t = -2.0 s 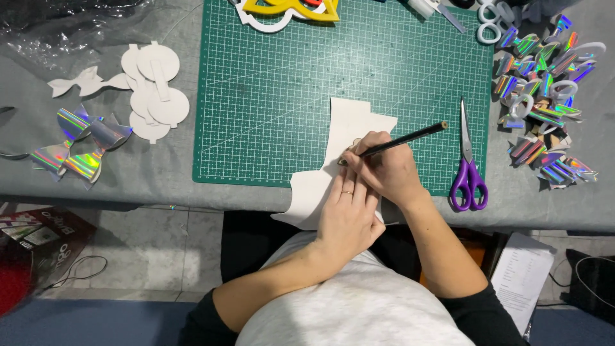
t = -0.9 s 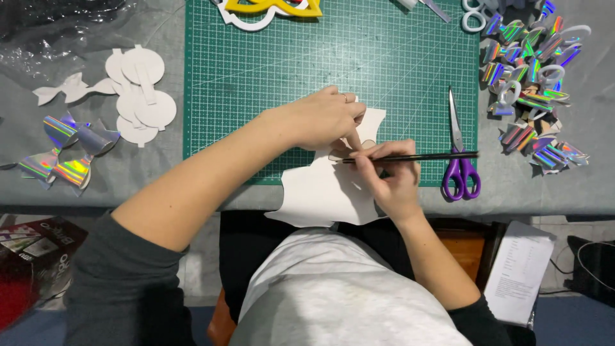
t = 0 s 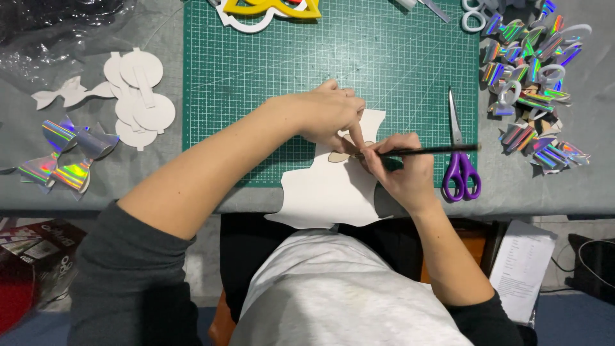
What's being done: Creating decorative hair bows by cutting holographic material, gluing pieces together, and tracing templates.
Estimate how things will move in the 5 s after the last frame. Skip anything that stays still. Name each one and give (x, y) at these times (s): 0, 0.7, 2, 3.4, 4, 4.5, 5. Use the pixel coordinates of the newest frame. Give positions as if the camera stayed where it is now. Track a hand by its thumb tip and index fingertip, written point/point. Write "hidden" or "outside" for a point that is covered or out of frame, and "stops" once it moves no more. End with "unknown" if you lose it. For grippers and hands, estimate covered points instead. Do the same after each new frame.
black pencil: (418, 151) (418, 183) (473, 169) (403, 94) (422, 207) (469, 208) (462, 210)
irregular white-backed sheet: (332, 170) (332, 170) (332, 170) (353, 158) (352, 145) (346, 148) (343, 148)
tan cardboard bow template: (352, 151) (352, 151) (360, 151) (281, 213) (376, 191) (436, 159) (428, 164)
left hand: (343, 157)/(359, 156) (338, 158)/(361, 157) (333, 162)/(348, 131) (253, 204)/(261, 180) (326, 202)/(344, 159) (304, 201)/(298, 170) (302, 214)/(314, 199)
right hand: (365, 152)/(386, 146) (369, 161)/(388, 162) (421, 157)/(444, 157) (382, 92)/(389, 80) (387, 180)/(385, 160) (440, 166)/(445, 159) (434, 169)/(441, 161)

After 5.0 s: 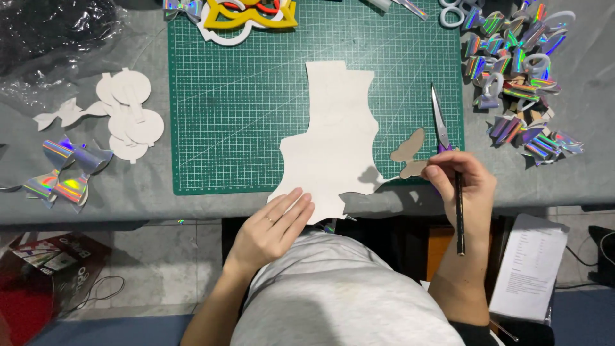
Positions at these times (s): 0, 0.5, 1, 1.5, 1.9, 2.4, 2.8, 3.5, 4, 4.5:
black pencil: (459, 207) (445, 186) (380, 189) (358, 183) (356, 181) (362, 170) (362, 170) (368, 174) (364, 172) (358, 168)
irregular white-backed sheet: (333, 149) (342, 108) stops
tan cardboard bow template: (410, 160) (391, 146) (327, 160) (309, 160) (311, 161) (313, 162) (313, 164) (322, 142) (321, 148) (313, 154)
left hand: (298, 215)/(309, 200) (319, 193)/(316, 158) (267, 184)/(260, 166) (289, 175)/(282, 153) (294, 173)/(289, 155) (290, 176)/(284, 159) (281, 177)/(275, 159) (293, 150)/(290, 130) (294, 173)/(292, 142) (295, 180)/(293, 142)
right hand: (429, 167)/(435, 158) (417, 150)/(420, 140) (353, 164)/(352, 148) (332, 170)/(331, 148) (333, 175)/(329, 156) (339, 169)/(329, 153) (339, 171)/(330, 155) (361, 167)/(341, 157) (335, 178)/(340, 138) (326, 185)/(329, 145)

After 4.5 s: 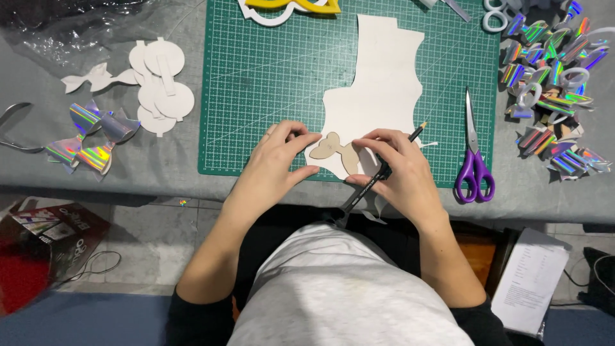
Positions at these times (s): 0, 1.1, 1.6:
left hand: (317, 173)/(321, 135) (309, 166)/(312, 140) (308, 168)/(309, 146)

